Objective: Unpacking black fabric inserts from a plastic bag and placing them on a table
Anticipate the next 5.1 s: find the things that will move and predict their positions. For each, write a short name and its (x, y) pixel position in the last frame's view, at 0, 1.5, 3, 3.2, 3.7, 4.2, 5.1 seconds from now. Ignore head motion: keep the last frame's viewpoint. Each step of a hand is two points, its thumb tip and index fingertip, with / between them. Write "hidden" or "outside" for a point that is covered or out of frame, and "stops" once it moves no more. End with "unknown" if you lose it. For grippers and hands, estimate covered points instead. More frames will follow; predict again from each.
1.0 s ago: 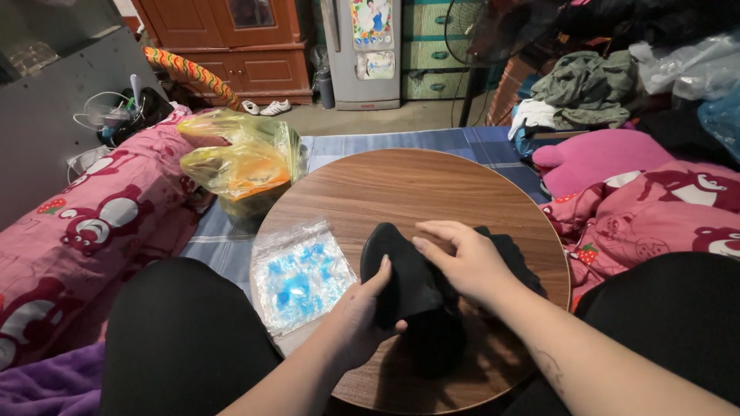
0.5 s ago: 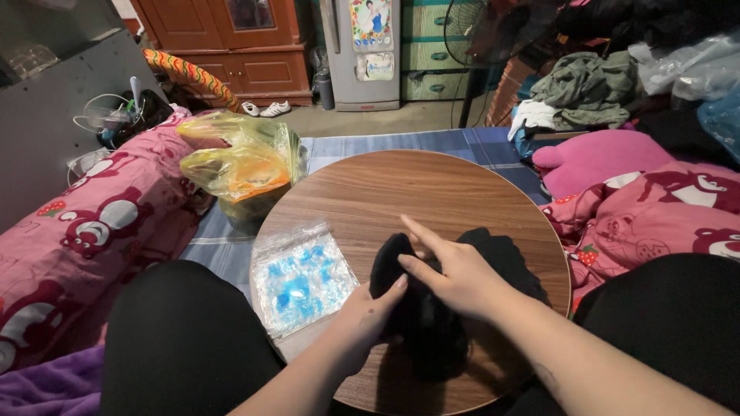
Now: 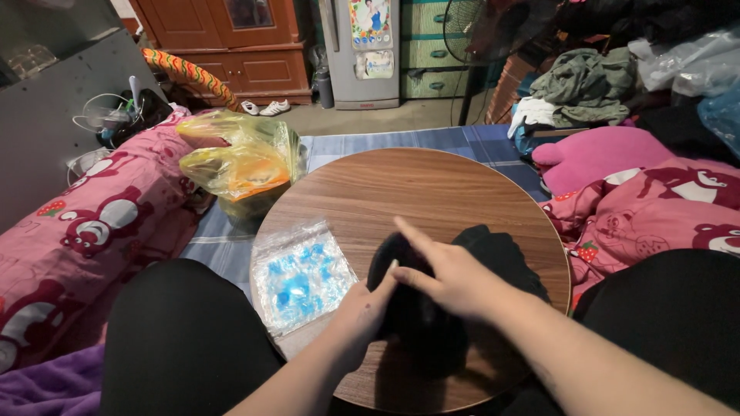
bunch of black fabric inserts: (402, 281) (393, 280) (395, 268) (395, 268) (400, 273) (382, 257) (425, 264)
single black fabric insert: (495, 253) (480, 251) hidden hidden hidden hidden hidden
left hand: (398, 261)/(410, 284) (381, 256)/(404, 288) (385, 245)/(413, 256) (388, 248)/(414, 265) (406, 264)/(411, 277) (378, 246)/(388, 258) (331, 306)/(320, 301)
right hand: (397, 272)/(397, 218) (494, 215)/(493, 205) (420, 248)/(419, 235) (425, 250)/(420, 237) (418, 257)/(404, 239) (439, 269)/(438, 259) (432, 234)/(426, 240)

